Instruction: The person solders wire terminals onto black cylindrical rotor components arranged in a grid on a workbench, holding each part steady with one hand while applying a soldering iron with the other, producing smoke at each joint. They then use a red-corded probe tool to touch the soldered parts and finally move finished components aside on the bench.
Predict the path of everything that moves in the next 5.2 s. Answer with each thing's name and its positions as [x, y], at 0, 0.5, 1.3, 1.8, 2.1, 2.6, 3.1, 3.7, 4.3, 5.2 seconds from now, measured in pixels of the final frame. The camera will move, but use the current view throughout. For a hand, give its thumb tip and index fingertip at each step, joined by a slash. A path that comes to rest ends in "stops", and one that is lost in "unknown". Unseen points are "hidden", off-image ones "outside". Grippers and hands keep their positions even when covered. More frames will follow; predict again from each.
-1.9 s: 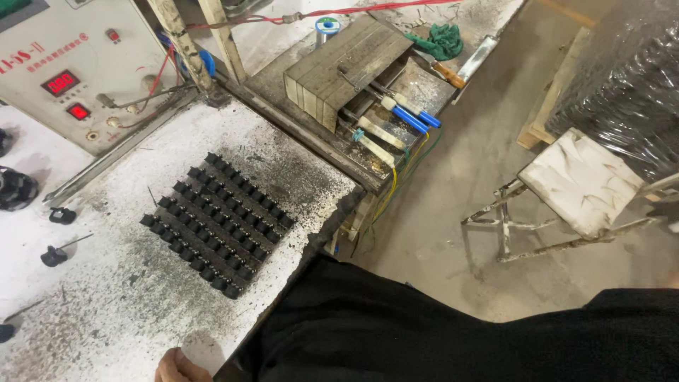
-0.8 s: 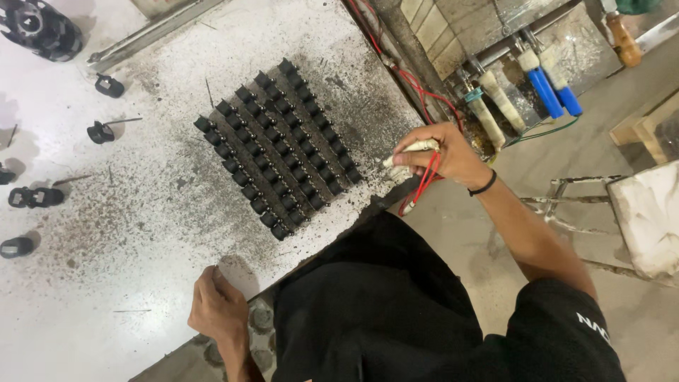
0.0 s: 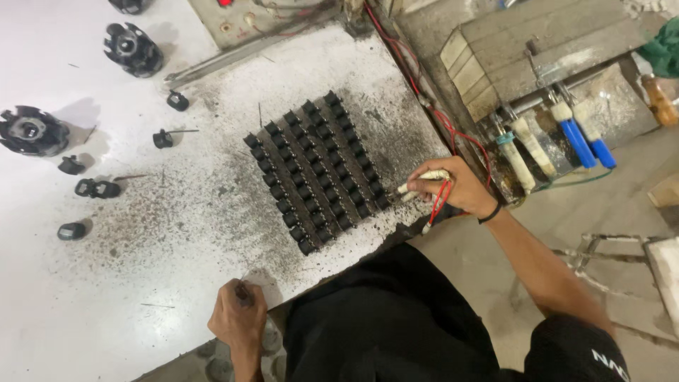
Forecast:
white two-pronged test probe with red cord: [423, 181] [414, 164] [408, 145] [397, 132] [389, 120] [383, 106] [377, 90] [367, 75] [356, 62] [343, 78]
left hand: [248, 284]/[240, 283] [248, 276]/[238, 278] [245, 279]/[240, 275] [248, 277]/[242, 274] [247, 277]/[241, 274] [247, 274]/[241, 271] [247, 273]/[240, 271] [243, 268]/[239, 269] [236, 266]/[236, 266] [236, 269]/[236, 269]
right hand: [412, 188]/[410, 183] [404, 169]/[403, 166] [399, 148]/[398, 145] [390, 134]/[388, 132] [380, 122]/[380, 121] [374, 109]/[372, 107] [366, 94]/[366, 92] [353, 78]/[353, 76] [340, 64]/[341, 63] [331, 82]/[332, 78]

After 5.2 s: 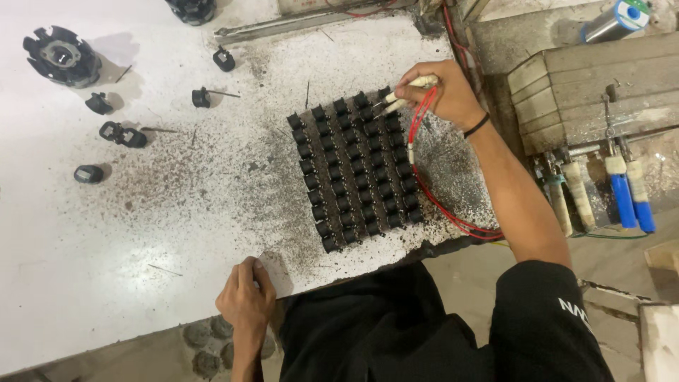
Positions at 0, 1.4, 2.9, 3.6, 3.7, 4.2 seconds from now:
white two-pronged test probe with red cord: [411, 89] [413, 126] [435, 181] [438, 200] [432, 199] [439, 217]
right hand: [397, 91]/[398, 87] [401, 127]/[401, 123] [423, 186]/[423, 178] [425, 206]/[426, 198] [420, 204]/[420, 196] [428, 224]/[429, 215]

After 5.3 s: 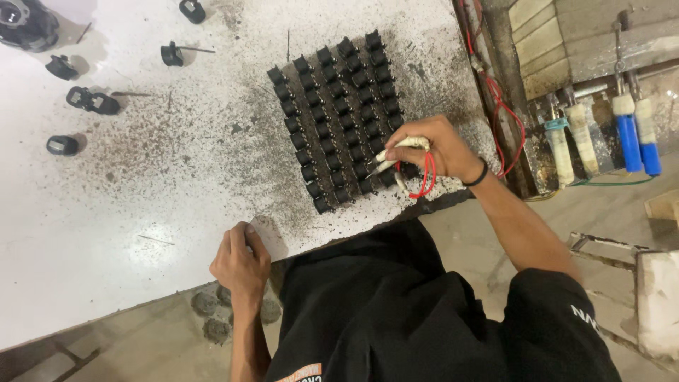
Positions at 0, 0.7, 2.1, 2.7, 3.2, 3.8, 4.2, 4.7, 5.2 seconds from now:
white two-pronged test probe with red cord: [401, 149] [394, 132] [377, 77] [370, 54] [363, 34] [356, 20] [330, 26] [336, 44] [345, 66]
right hand: [390, 155]/[391, 148] [385, 137]/[385, 129] [366, 84]/[365, 76] [361, 64]/[360, 55] [352, 42]/[352, 34] [345, 27]/[346, 17] [317, 32]/[318, 25] [326, 51]/[326, 45] [332, 73]/[333, 65]

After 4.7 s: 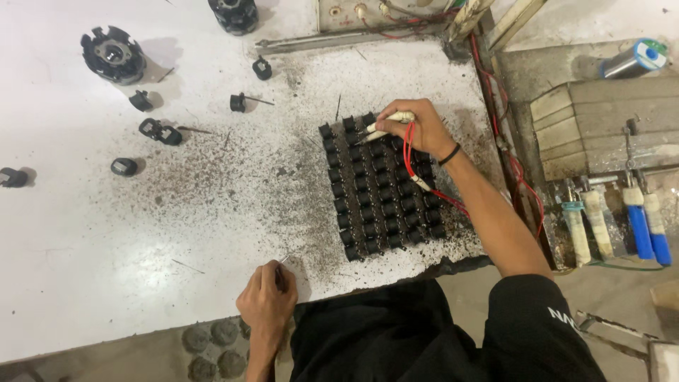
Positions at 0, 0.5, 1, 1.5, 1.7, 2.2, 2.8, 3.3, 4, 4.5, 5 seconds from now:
white two-pronged test probe with red cord: [388, 122] [395, 141] [398, 156] [407, 176] [399, 176] [404, 192] [412, 211] [417, 228] [418, 245] [414, 257] [393, 245]
right hand: [379, 127]/[379, 121] [383, 146]/[385, 139] [389, 161]/[389, 154] [396, 179]/[397, 171] [387, 178]/[388, 171] [394, 196]/[395, 189] [400, 213]/[402, 206] [406, 233]/[408, 224] [408, 252]/[408, 243] [404, 263]/[403, 251] [383, 256]/[382, 244]

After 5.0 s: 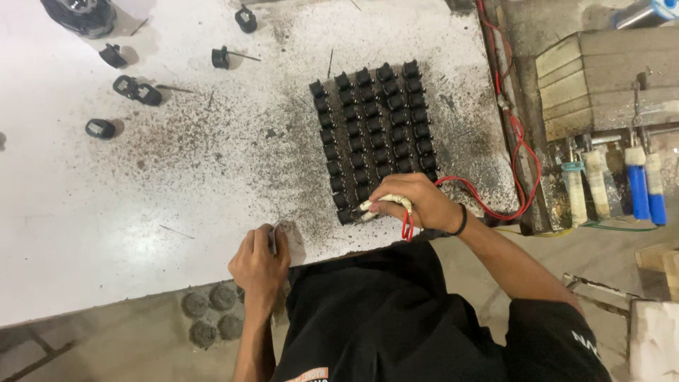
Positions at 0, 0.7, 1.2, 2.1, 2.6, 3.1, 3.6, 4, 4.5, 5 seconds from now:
white two-pronged test probe with red cord: [385, 202] [378, 169] [379, 161] [364, 133] [363, 115] [359, 97] [355, 79] [360, 58] [351, 66] hidden
left hand: [277, 228]/[271, 229] [265, 230]/[264, 225] [265, 231]/[263, 225] [263, 228]/[263, 222] [263, 228]/[263, 222] [263, 228]/[263, 222] [263, 227]/[263, 221] [262, 227]/[263, 223] [261, 233]/[261, 226] [278, 228]/[279, 208]
right hand: [375, 213]/[374, 201] [368, 178]/[368, 168] [369, 168]/[368, 158] [352, 139]/[353, 130] [350, 124]/[350, 115] [348, 105]/[349, 95] [345, 87]/[346, 79] [349, 67]/[350, 57] [348, 74]/[347, 62] [420, 137]/[404, 127]

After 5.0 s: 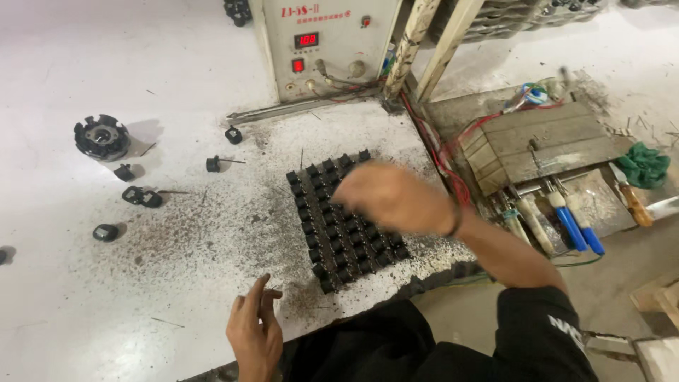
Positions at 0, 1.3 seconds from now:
small black cylindrical coil: [213, 164] [157, 173]
left hand: [266, 301]/[265, 281] [178, 329]/[178, 325]
right hand: [372, 200]/[358, 194] [127, 198]/[119, 137]

